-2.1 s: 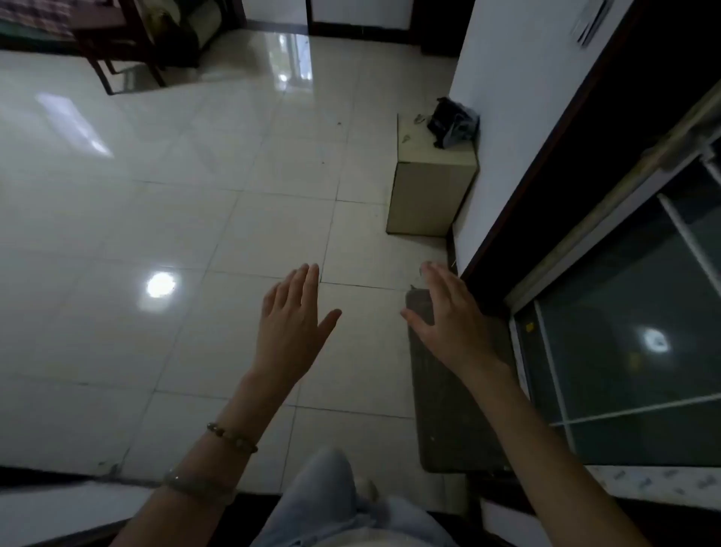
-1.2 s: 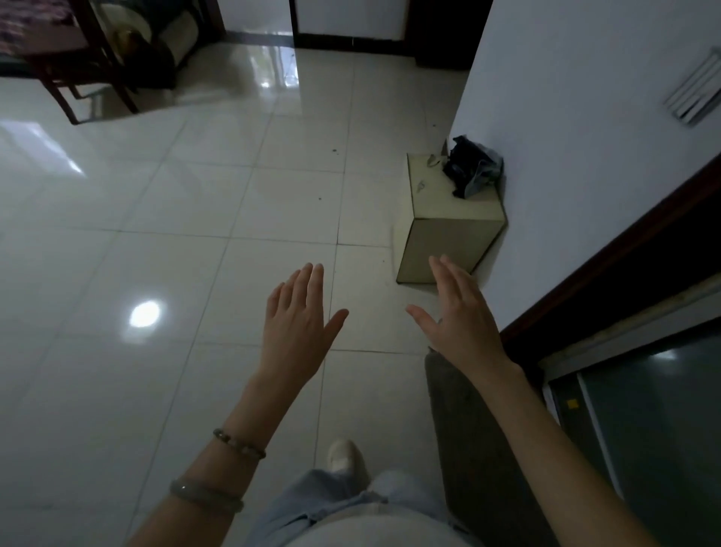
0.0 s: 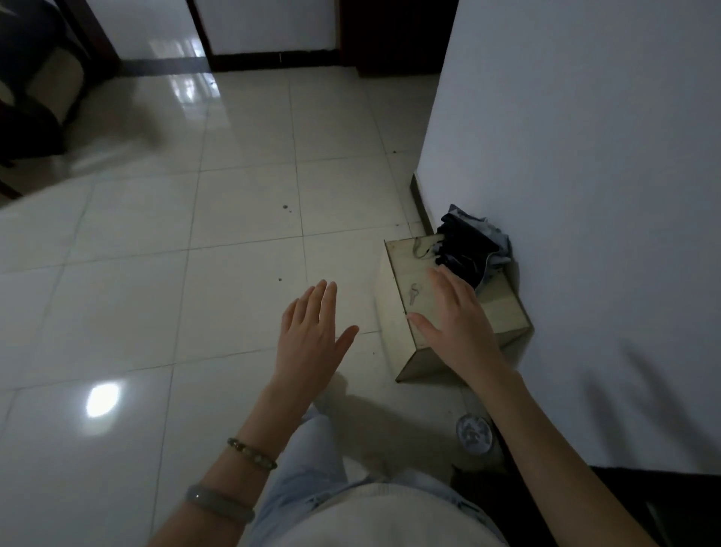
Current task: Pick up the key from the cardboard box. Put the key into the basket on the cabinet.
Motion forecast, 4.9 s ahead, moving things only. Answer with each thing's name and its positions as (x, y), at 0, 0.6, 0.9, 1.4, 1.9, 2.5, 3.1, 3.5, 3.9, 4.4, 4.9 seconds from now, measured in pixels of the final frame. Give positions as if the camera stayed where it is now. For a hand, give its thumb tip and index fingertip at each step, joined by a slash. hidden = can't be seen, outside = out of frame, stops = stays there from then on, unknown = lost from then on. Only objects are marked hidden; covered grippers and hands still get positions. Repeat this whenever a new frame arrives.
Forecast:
silver key: (413, 293) (413, 293) (413, 293) (415, 291) (413, 298) (413, 207) (359, 92) (334, 29) outside outside outside
left hand: (354, 325)/(329, 285) (349, 214)/(349, 184) (366, 220)/(370, 197) (375, 267)/(379, 249) (382, 271)/(385, 254) (383, 204)/(389, 182) (327, 103)/(317, 74) (311, 41)/(300, 16) outside outside outside
right hand: (409, 312)/(431, 267) (391, 215)/(415, 195) (414, 239)/(428, 233) (412, 287)/(417, 288) (412, 290)/(413, 292) (419, 184)/(421, 185) (355, 62)/(354, 57) (331, 2)/outside outside outside outside

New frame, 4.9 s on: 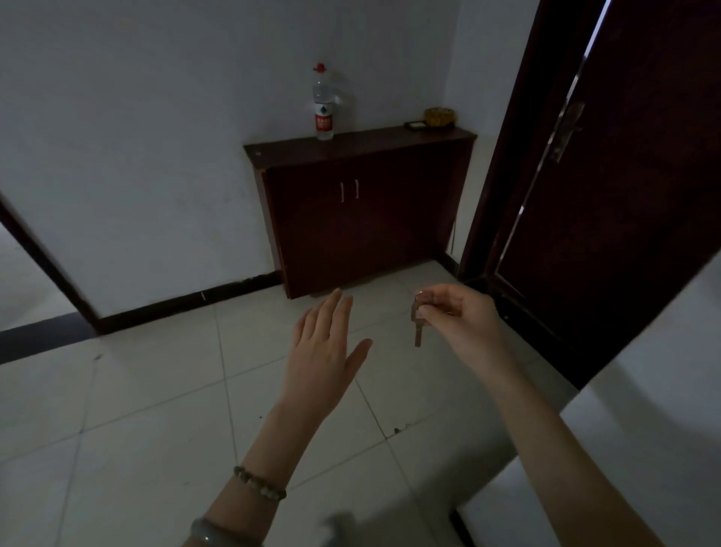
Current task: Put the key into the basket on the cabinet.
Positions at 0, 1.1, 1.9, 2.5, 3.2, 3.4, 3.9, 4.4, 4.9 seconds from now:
silver key: (418, 320) (412, 156) (439, 123) (442, 104) (448, 98) (445, 106) (437, 121) (441, 114) (445, 97)
left hand: (367, 340)/(345, 300) (389, 173)/(385, 154) (425, 132)/(422, 118) (432, 113)/(431, 101) (437, 109)/(433, 101) (438, 112)/(432, 104) (438, 114)/(430, 111) (436, 113)/(429, 105) (436, 100)/(429, 90)
right hand: (419, 309)/(414, 294) (415, 154)/(413, 142) (441, 120)/(440, 111) (444, 104)/(444, 95) (448, 97)/(447, 92) (447, 103)/(446, 101) (437, 118)/(436, 118) (439, 107)/(438, 104) (444, 99)/(446, 86)

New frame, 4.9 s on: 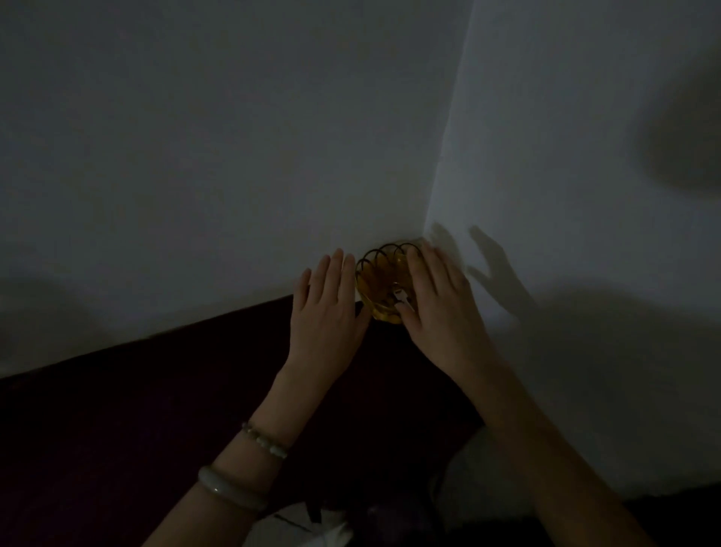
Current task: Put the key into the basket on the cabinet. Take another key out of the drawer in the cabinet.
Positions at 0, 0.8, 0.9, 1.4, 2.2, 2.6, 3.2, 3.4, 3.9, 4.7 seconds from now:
left hand: (368, 304)/(342, 260) outside/(419, 511) outside outside unknown
right hand: (400, 303)/(412, 250) outside/(531, 487) outside/(548, 537) outside unknown

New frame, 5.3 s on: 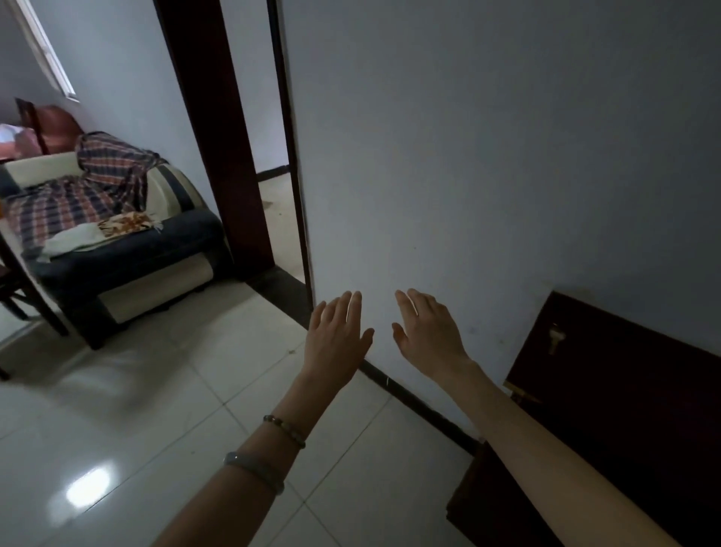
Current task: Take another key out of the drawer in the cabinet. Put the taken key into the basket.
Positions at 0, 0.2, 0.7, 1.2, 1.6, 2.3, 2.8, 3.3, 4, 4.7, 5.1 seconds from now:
brass key: (555, 338) (555, 338) (555, 338) (555, 338) (555, 338) (555, 338) (556, 333) (558, 315) (514, 472) outside outside
left hand: (373, 328)/(356, 291) (378, 301)/(364, 269) (407, 247)/(406, 222) (457, 265)/(468, 244) (511, 283)/(529, 265) (534, 322)/(564, 313) (531, 329)/(561, 324) (534, 331)/(572, 324) (532, 435)/(600, 448) outside outside
right hand: (393, 327)/(400, 293) (397, 303)/(404, 276) (421, 250)/(436, 233) (471, 272)/(491, 260) (526, 294)/(554, 287) (556, 328)/(566, 338) (558, 333)/(560, 334) (556, 312)/(556, 315) (536, 465)/(526, 471) outside unknown

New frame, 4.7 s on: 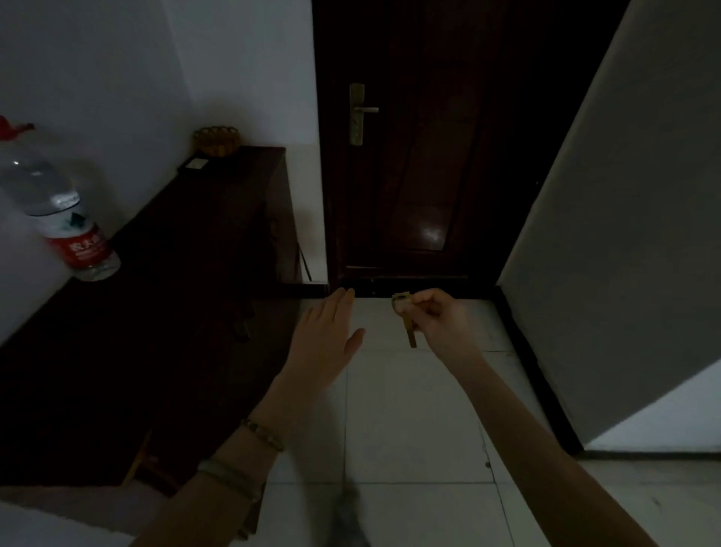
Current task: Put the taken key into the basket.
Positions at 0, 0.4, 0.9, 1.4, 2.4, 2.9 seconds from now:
brass key: (406, 318) (383, 238) (356, 182) (324, 146) (243, 115) (216, 135)
left hand: (362, 327)/(348, 288) (354, 244)/(343, 217) (333, 190)/(321, 175) (302, 154)/(288, 142) (232, 130)/(215, 122) (223, 132)/(206, 125)
right hand: (398, 305)/(406, 306) (379, 227)/(383, 227) (351, 171)/(356, 170) (319, 139)/(322, 138) (239, 110)/(242, 106) (215, 132)/(218, 131)

